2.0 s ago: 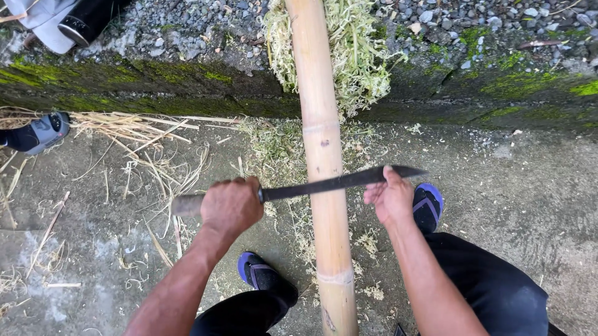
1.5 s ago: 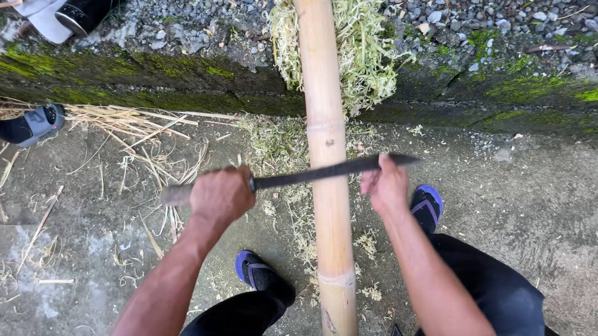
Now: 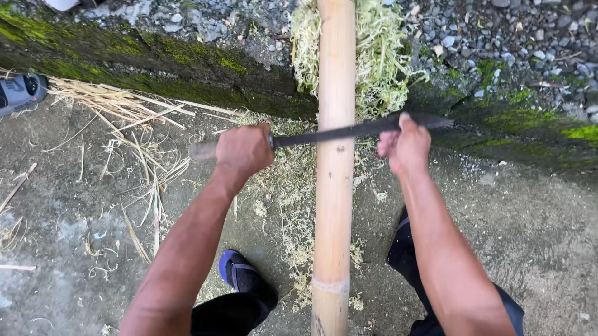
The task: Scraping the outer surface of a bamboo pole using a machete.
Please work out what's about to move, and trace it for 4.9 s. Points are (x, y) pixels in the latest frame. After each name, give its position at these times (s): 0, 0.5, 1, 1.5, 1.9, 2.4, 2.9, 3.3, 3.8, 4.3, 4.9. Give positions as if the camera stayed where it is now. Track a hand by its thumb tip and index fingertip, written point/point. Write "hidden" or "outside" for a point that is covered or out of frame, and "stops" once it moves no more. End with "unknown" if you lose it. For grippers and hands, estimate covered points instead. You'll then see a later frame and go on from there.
machete with wooden handle: (321, 136) (322, 134) (323, 189) (326, 146) (326, 154) (330, 155) (327, 160) (329, 157) (321, 199) (326, 170) (326, 161)
left hand: (264, 141)/(259, 144) (274, 141)/(259, 145) (261, 189)/(257, 197) (262, 160)/(262, 165) (267, 155)/(264, 158) (267, 152)/(262, 156) (268, 157)/(266, 157) (269, 157)/(265, 155) (269, 185)/(268, 183) (266, 180)/(263, 188) (264, 181)/(264, 181)
right hand: (408, 114)/(393, 121) (407, 109)/(394, 115) (403, 169)/(389, 176) (407, 125)/(394, 136) (407, 123)/(393, 136) (413, 119)/(401, 129) (414, 137)/(402, 145) (414, 132)/(397, 141) (413, 178)/(398, 183) (401, 135)/(390, 146) (394, 126)/(385, 139)

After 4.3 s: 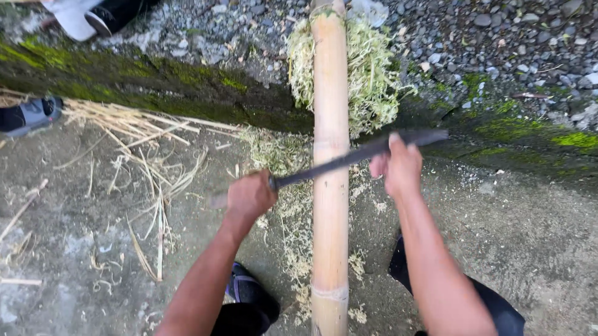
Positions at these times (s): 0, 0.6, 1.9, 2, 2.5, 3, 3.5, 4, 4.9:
machete with wooden handle: (325, 168) (325, 160) (330, 253) (331, 261) (319, 219) (255, 186) (263, 155) (298, 184) (324, 221)
left hand: (269, 178)/(265, 186) (267, 180)/(266, 180) (277, 261)/(274, 256) (277, 270)/(275, 260) (302, 279)/(298, 280) (271, 235)/(273, 245) (267, 202)/(268, 209) (284, 218)/(278, 231) (298, 238)/(282, 233)
right hand: (396, 135)/(386, 146) (389, 127)/(381, 139) (400, 232)/(387, 242) (399, 243)/(388, 253) (375, 225)/(373, 212) (317, 212)/(348, 188) (315, 222)/(327, 195) (327, 201)/(341, 186) (349, 212)/(353, 198)

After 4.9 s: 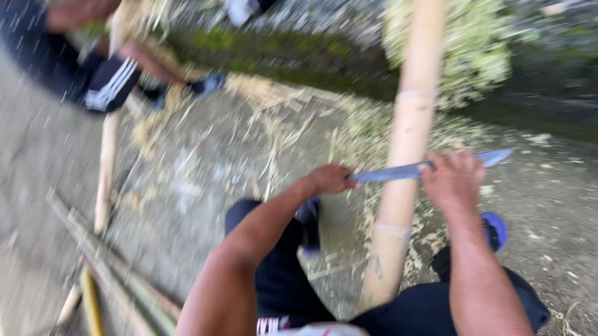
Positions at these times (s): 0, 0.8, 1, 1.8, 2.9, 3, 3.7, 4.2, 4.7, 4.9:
machete with wooden handle: (392, 174) (385, 177) (398, 123) (407, 109) (372, 224) (375, 192) (390, 136) (370, 206) (385, 128) (392, 97)
left hand: (362, 184)/(349, 181) (364, 183)/(355, 185) (373, 131)/(356, 140) (389, 115)/(369, 119) (357, 224)/(340, 222) (359, 195)/(341, 196) (371, 141)/(356, 144) (354, 210)/(335, 210) (370, 130)/(353, 136) (376, 102)/(358, 105)
right hand: (422, 166)/(431, 156) (434, 184)/(459, 177) (447, 121)/(476, 116) (463, 116)/(492, 109) (421, 234)/(443, 227) (429, 202)/(452, 201) (440, 141)/(465, 135) (419, 215)/(441, 221) (437, 127)/(465, 133) (447, 103)/(473, 101)

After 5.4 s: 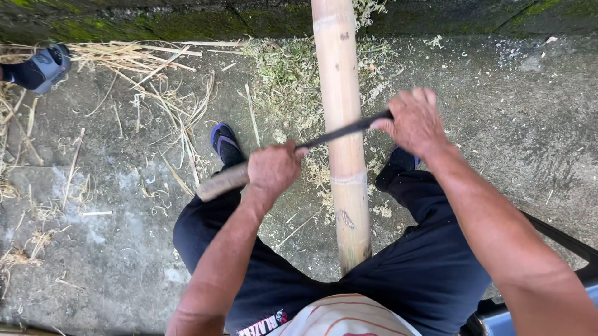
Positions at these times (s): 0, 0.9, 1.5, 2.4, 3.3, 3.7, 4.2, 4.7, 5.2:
machete with wooden handle: (320, 140) (314, 45) (335, 179) (329, 171) (333, 177) (331, 188) (332, 162) (336, 177) (342, 180)
left hand: (307, 150)/(288, 159) (303, 52)/(283, 55) (325, 187)/(310, 190) (319, 175)/(302, 182) (321, 177)/(306, 183) (316, 193)/(308, 194) (318, 176)/(307, 185) (324, 186)/(314, 191) (327, 190)/(320, 193)
right hand: (371, 125)/(394, 123) (363, 33)/(380, 13) (387, 170)/(398, 154) (386, 162)/(404, 145) (387, 157)/(406, 140) (386, 177)/(409, 166) (385, 159)/(403, 144) (387, 168)/(404, 160) (391, 171)/(403, 161)

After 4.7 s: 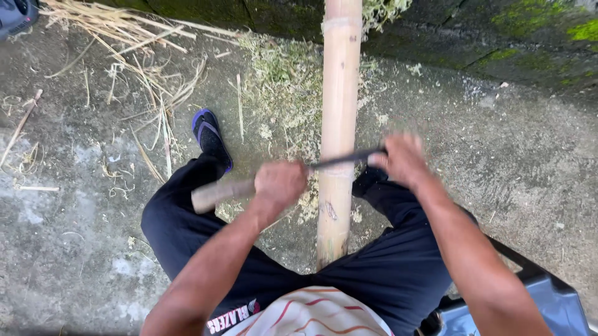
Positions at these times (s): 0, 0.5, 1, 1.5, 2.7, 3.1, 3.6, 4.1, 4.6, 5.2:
machete with wooden handle: (318, 165) (323, 169) (322, 162) (319, 126) (313, 74) (313, 142) (310, 82) (311, 32) (312, 109) (306, 97)
left hand: (307, 171)/(295, 175) (309, 176)/(301, 179) (315, 168)/(303, 165) (307, 136)/(293, 142) (299, 82)/(284, 93) (300, 148)/(282, 159) (298, 87)/(276, 103) (297, 37)/(273, 52) (300, 117)/(279, 130) (296, 100)/(276, 116)
right hand: (367, 162)/(382, 157) (370, 167)/(381, 159) (375, 159)/(390, 146) (370, 124)/(390, 106) (360, 70)/(385, 58) (355, 143)/(377, 130) (358, 79)/(383, 66) (365, 31)/(394, 22) (356, 108)/(383, 97) (355, 97)/(379, 86)

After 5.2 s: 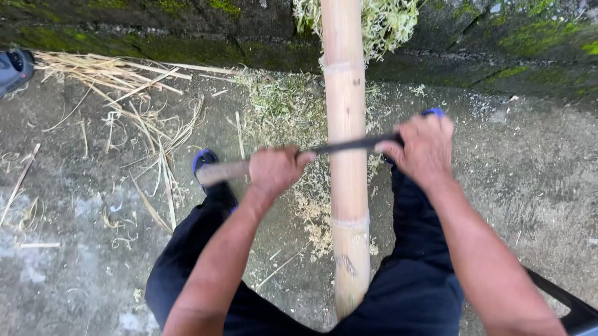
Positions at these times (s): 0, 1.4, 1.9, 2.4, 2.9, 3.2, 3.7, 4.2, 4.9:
machete with wooden handle: (323, 149) (319, 155) (320, 68) (331, 155) (335, 233) (331, 195) (325, 131) (325, 99) (321, 223)
left hand: (314, 154)/(291, 167) (307, 163)/(286, 176) (310, 81)/(285, 93) (324, 163)/(299, 174) (325, 240)/(300, 245) (324, 205)/(298, 212) (303, 137)/(287, 149) (303, 113)/(289, 121) (303, 228)/(288, 233)
right hand: (375, 149)/(398, 134) (369, 156)/(394, 142) (376, 71)/(400, 56) (383, 156)/(404, 145) (384, 236)/(406, 219) (385, 195)/(404, 179) (367, 133)/(393, 112) (370, 95)/(397, 74) (357, 230)/(378, 213)

